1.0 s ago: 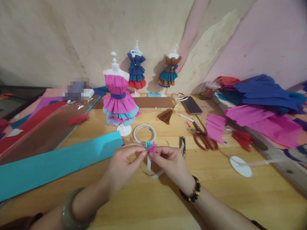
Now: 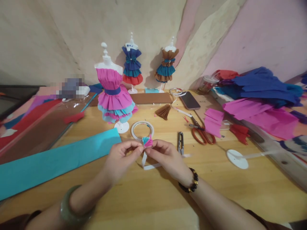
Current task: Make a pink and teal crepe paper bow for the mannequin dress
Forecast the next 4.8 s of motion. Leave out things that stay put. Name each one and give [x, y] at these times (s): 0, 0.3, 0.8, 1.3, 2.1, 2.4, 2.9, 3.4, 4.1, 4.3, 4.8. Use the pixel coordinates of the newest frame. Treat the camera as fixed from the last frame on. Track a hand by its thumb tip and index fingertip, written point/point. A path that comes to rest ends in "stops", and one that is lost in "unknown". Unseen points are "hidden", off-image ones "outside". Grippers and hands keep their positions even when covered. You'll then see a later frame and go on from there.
pink and teal crepe paper bow: [147, 143] [145, 141] [144, 143] [148, 146] [147, 158] [146, 163] [149, 150] [149, 148] [145, 149] [145, 146] [142, 144]
white tape strip: [146, 167] [159, 183] [159, 186] [158, 188] [164, 194] [167, 196] [163, 189] [159, 186] [158, 187] [163, 191] [153, 188]
left hand: [143, 148]/[144, 150] [142, 146]/[143, 148] [144, 145]/[143, 148] [144, 149]/[145, 154] [147, 162]/[140, 167] [148, 164]/[144, 172] [148, 148]/[145, 155] [142, 151]/[148, 150] [140, 153]/[142, 157] [139, 151]/[141, 155] [135, 146]/[137, 150]
right hand: [144, 150]/[145, 151] [145, 156]/[143, 149] [147, 147]/[146, 150] [145, 152]/[146, 153] [145, 164]/[144, 155] [146, 167]/[145, 162] [148, 152]/[148, 152] [145, 152]/[149, 154] [140, 159]/[143, 150] [141, 160]/[142, 147] [147, 162]/[143, 138]

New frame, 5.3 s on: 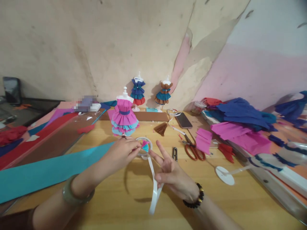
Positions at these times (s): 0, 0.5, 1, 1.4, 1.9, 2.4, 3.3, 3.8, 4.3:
pink and teal crepe paper bow: [145, 146] [150, 145] [147, 145] [147, 145] [147, 143] [147, 144] [147, 143] [152, 151] [152, 135]
black thread snips: [175, 154] [175, 154] [172, 153] [156, 165] [153, 152] [152, 149] [160, 167] [188, 177] [183, 149]
white tape strip: [154, 195] [163, 199] [165, 181] [161, 188] [160, 189] [157, 189] [160, 188] stops
left hand: [141, 147]/[141, 155] [146, 145]/[141, 152] [143, 144]/[135, 152] [142, 144]/[137, 151] [142, 144]/[137, 152] [144, 145]/[139, 153] [149, 144]/[147, 149] [153, 152]/[149, 155] [152, 136]/[150, 141]
right hand: [155, 179]/[158, 139] [154, 179]/[154, 155] [178, 158]/[172, 156] [157, 170]/[152, 163] [154, 155]/[155, 152] [149, 151]/[153, 152] [161, 171]/[156, 164] [187, 179]/[182, 175] [167, 151]/[164, 149]

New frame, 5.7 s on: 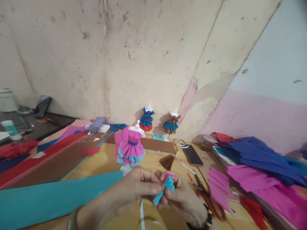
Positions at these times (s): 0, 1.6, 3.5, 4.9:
pink and teal crepe paper bow: [165, 187] [166, 187] [165, 196] [168, 200]
right hand: [167, 194]/[162, 185] [164, 189]/[163, 184] [192, 194]/[178, 201] [188, 196]/[178, 206]

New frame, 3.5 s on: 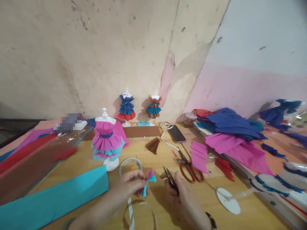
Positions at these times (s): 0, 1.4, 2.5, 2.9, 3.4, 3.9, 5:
pink and teal crepe paper bow: [148, 181] [150, 184] [152, 190] [153, 191] [153, 193] [154, 194] [150, 180]
black thread snips: [170, 178] [167, 182] [159, 187] [160, 188] [159, 190] [160, 189] [161, 180]
left hand: [147, 183]/[145, 184] [154, 182]/[153, 185] [158, 188]/[154, 191] [157, 189]/[154, 192] [159, 193]/[155, 197] [160, 194]/[156, 199] [153, 176]/[153, 178]
right hand: [172, 172]/[161, 181] [168, 175]/[161, 185] [160, 185]/[156, 199] [160, 187]/[156, 200] [160, 186]/[160, 203] [160, 189]/[156, 203] [163, 180]/[163, 195]

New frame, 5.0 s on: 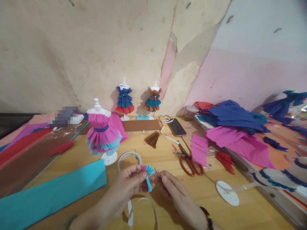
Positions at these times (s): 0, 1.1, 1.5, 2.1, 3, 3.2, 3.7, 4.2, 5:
pink and teal crepe paper bow: [148, 175] [153, 182] [154, 183] [149, 178] [153, 181] [153, 181] [154, 183] [147, 176] [136, 172]
black thread snips: [160, 175] [169, 180] [168, 180] [161, 175] [164, 184] [164, 184] [163, 185] [168, 168] [156, 162]
left hand: [151, 171]/[151, 172] [157, 190]/[159, 188] [157, 189]/[157, 197] [151, 182]/[153, 188] [153, 186]/[152, 190] [153, 188]/[153, 192] [153, 189]/[153, 194] [147, 178]/[153, 180] [138, 171]/[143, 176]
right hand: [162, 175]/[162, 190] [156, 182]/[157, 186] [156, 182]/[156, 187] [162, 180]/[155, 178] [158, 187]/[155, 190] [159, 186]/[155, 190] [160, 187]/[155, 192] [160, 176]/[157, 167] [139, 170]/[143, 170]

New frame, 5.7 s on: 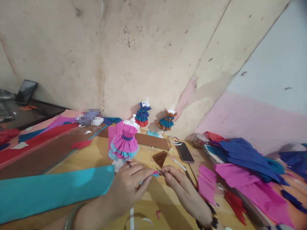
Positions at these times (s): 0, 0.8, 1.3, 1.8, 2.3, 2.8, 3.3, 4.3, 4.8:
pink and teal crepe paper bow: [154, 174] [155, 174] [150, 171] [150, 169] [149, 171] [147, 175] [143, 179] [139, 188] [142, 188]
black thread snips: [162, 172] [161, 177] [165, 170] [162, 175] [160, 173] [159, 174] [160, 178] [154, 189] [164, 181]
left hand: [150, 174]/[156, 173] [147, 181]/[154, 174] [148, 171]/[154, 169] [153, 170]/[151, 179] [153, 170]/[148, 180] [150, 172]/[146, 184] [145, 180]/[139, 186] [139, 188]/[135, 194] [141, 186]/[136, 194]
right hand: [165, 174]/[162, 179] [165, 177]/[161, 182] [169, 173]/[164, 175] [162, 180]/[160, 171] [160, 179]/[160, 170] [162, 179]/[160, 171] [162, 184]/[160, 174] [157, 194]/[155, 187] [163, 184]/[160, 178]

